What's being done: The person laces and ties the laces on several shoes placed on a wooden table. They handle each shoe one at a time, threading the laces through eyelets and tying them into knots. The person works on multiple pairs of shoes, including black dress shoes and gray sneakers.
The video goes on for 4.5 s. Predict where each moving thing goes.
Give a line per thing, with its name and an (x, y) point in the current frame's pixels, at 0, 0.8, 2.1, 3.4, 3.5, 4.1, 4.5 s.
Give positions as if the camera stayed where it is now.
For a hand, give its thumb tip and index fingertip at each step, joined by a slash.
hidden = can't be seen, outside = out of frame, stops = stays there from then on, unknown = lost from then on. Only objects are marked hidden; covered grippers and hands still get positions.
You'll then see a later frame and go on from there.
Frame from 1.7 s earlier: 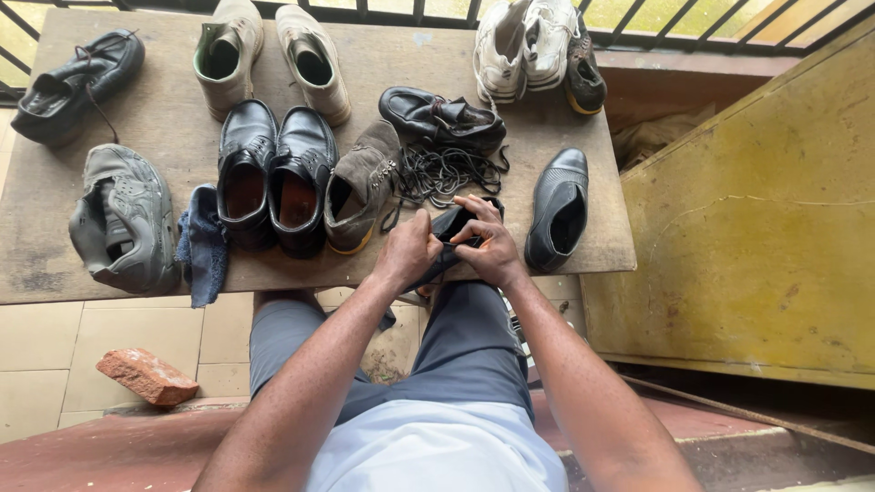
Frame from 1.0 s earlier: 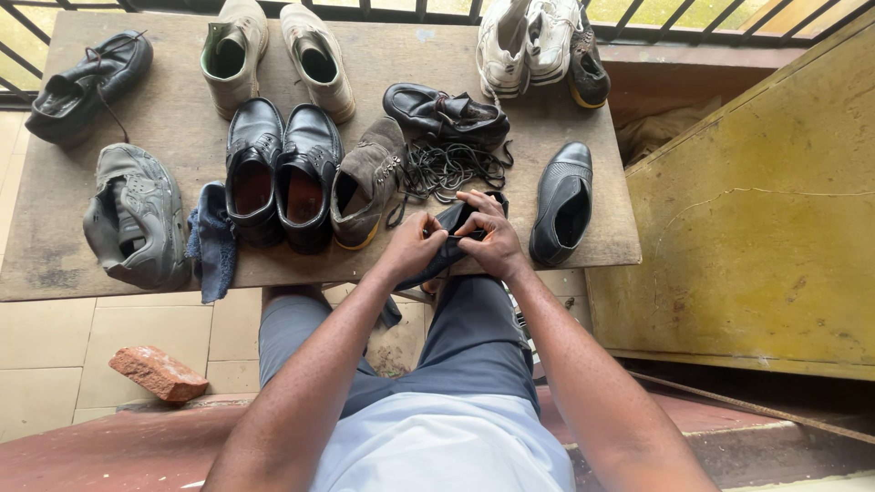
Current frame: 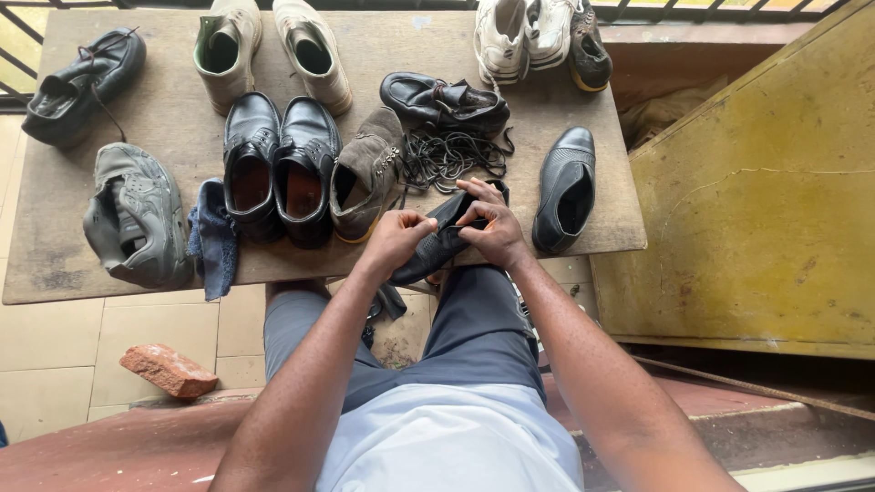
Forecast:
black shoelace: (446, 227) (415, 219) (442, 228) (426, 223) (439, 236) (429, 235) (435, 240)
left hand: (431, 224)/(429, 236) (392, 189)/(394, 213) (434, 248)/(444, 231) (442, 255)/(440, 247) (435, 252)/(432, 242) (441, 256)/(420, 265) (436, 248)/(412, 260)

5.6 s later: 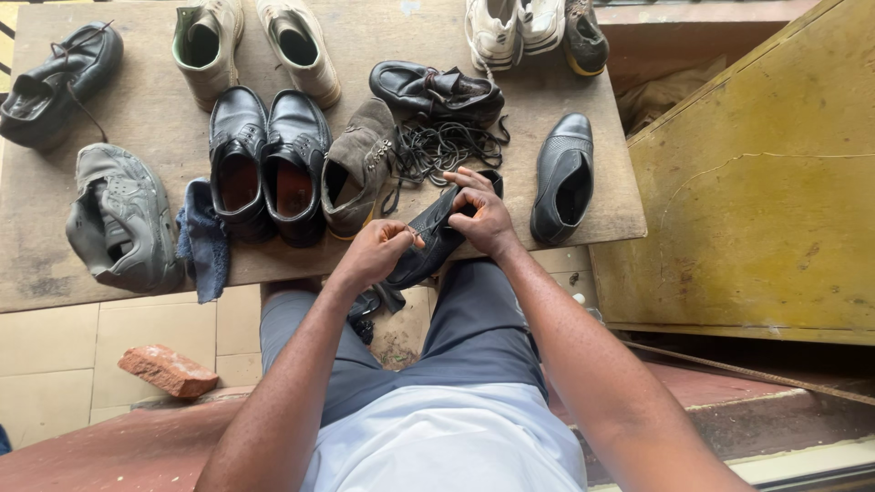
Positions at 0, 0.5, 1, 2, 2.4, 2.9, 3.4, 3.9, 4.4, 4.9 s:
black leather dress shoe: (439, 231) (438, 233) (439, 233) (439, 227) (440, 230) (437, 234) (436, 228) (547, 153) (651, 160) (619, 167)
black shoelace: (421, 235) (407, 229) (377, 249) (430, 233) (414, 226) (415, 204) (425, 175) hidden hidden hidden
left hand: (410, 241)/(419, 250) (389, 224)/(386, 237) (360, 203)/(359, 215) (435, 246)/(429, 249) (420, 264)/(416, 276) (413, 190)/(411, 193) (415, 171)/(405, 163) (543, 182)/(543, 158) (630, 185)/(625, 171) (601, 188)/(596, 178)
right hand: (456, 218)/(458, 216) (456, 220)/(459, 217) (456, 221)/(459, 218) (448, 227)/(453, 218) (450, 226)/(454, 217) (450, 225)/(454, 216) (455, 223)/(459, 213) (587, 169)/(599, 167) (673, 164)/(675, 169) (620, 172)/(628, 167)

